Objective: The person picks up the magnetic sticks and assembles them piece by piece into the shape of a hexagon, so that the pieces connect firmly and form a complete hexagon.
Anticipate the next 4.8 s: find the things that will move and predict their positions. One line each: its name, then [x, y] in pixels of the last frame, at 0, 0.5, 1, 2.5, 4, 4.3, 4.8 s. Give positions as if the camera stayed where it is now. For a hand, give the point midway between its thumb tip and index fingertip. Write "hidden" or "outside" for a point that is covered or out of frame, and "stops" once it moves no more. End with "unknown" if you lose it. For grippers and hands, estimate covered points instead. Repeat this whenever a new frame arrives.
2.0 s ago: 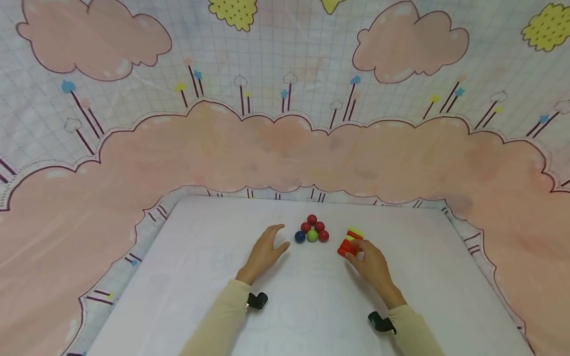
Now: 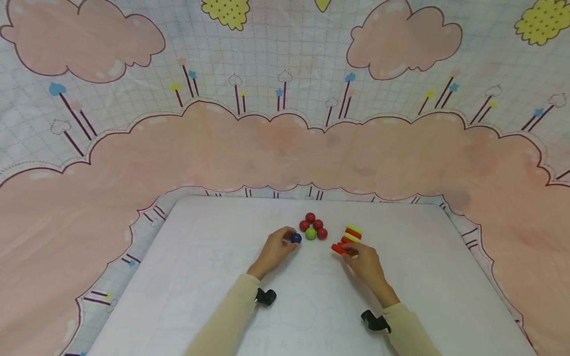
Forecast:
blue magnetic ball: [297, 238] [297, 247] [299, 252] [293, 260] [290, 261] stops
red magnetic stick: [339, 250] [331, 251] [322, 250] [308, 258] [305, 256] stops
left hand: [292, 238] [293, 246] [294, 252] [298, 260] stops
right hand: [336, 251] [329, 251] [319, 251] [305, 255] [316, 229] stops

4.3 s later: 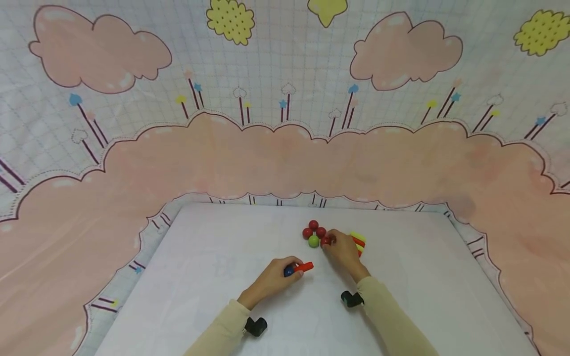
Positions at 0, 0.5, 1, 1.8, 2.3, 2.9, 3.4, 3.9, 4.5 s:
red magnetic stick: [305, 267] [303, 266] [303, 264] [303, 263] [302, 264] [293, 270] stops
red magnetic ball: [326, 241] [327, 240] [330, 239] [321, 254] [317, 258] [304, 264] stops
right hand: [318, 241] [321, 240] [324, 239] [315, 254] [310, 258] [310, 261] [333, 257] [345, 254] [346, 259]

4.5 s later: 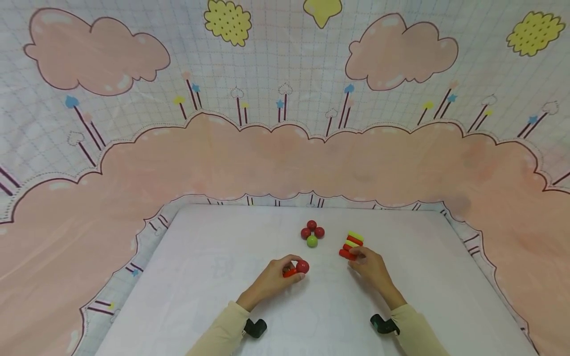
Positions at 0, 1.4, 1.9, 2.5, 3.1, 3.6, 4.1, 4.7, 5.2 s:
red magnetic ball: [303, 267] [299, 266] [301, 266] [302, 269] [305, 273] [301, 275] [290, 277] stops
red magnetic stick: [346, 254] [343, 253] [336, 255] [328, 262] [322, 268] [314, 271] [301, 275] stops
right hand: [344, 258] [343, 256] [337, 255] [328, 262] [321, 266] [315, 269] [304, 272] [312, 251] [312, 245]

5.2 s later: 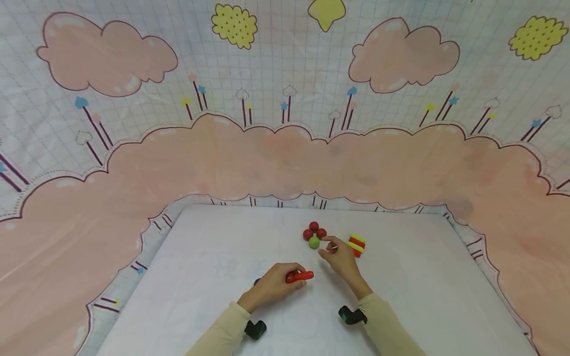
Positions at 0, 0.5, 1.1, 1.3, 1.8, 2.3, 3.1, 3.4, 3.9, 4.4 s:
green magnetic ball: [313, 242] [313, 242] [314, 242] [314, 242] [314, 243] [316, 244] [321, 249] [320, 256] [318, 262] [311, 267]
right hand: [315, 245] [312, 244] [309, 242] [309, 243] [310, 245] [313, 245] [317, 250] [316, 256] [313, 263] [308, 267]

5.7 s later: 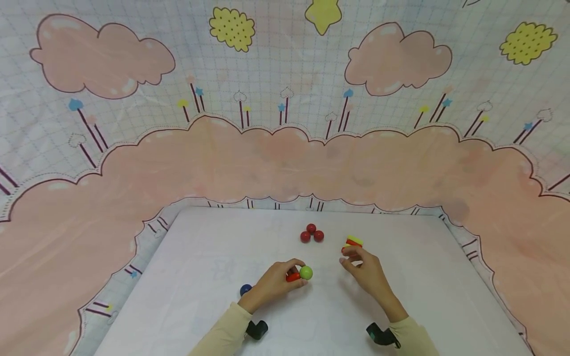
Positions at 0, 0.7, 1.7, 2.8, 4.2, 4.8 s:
red magnetic stick: [348, 252] [349, 252] [351, 256] [337, 257] [322, 269] [315, 272]
right hand: [335, 257] [344, 252] [346, 258] [337, 257] [321, 266] [314, 270]

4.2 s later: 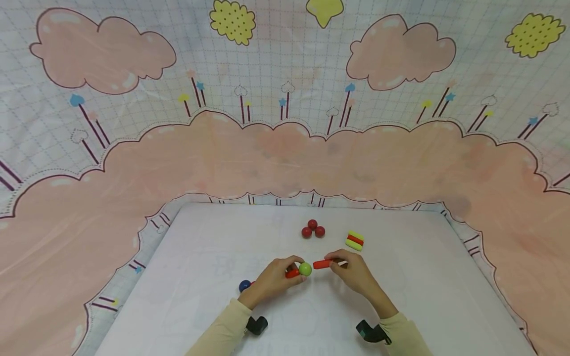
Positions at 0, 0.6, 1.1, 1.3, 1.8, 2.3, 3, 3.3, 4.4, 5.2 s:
blue magnetic ball: [245, 286] [242, 286] [232, 286] stops
green magnetic ball: [305, 269] [301, 270] [295, 273] stops
red magnetic stick: [322, 264] [316, 267] [307, 272] stops
right hand: [321, 261] [315, 266] [308, 269] [307, 269] [313, 256] [319, 246] [319, 235] [315, 231] [314, 231] [319, 237]

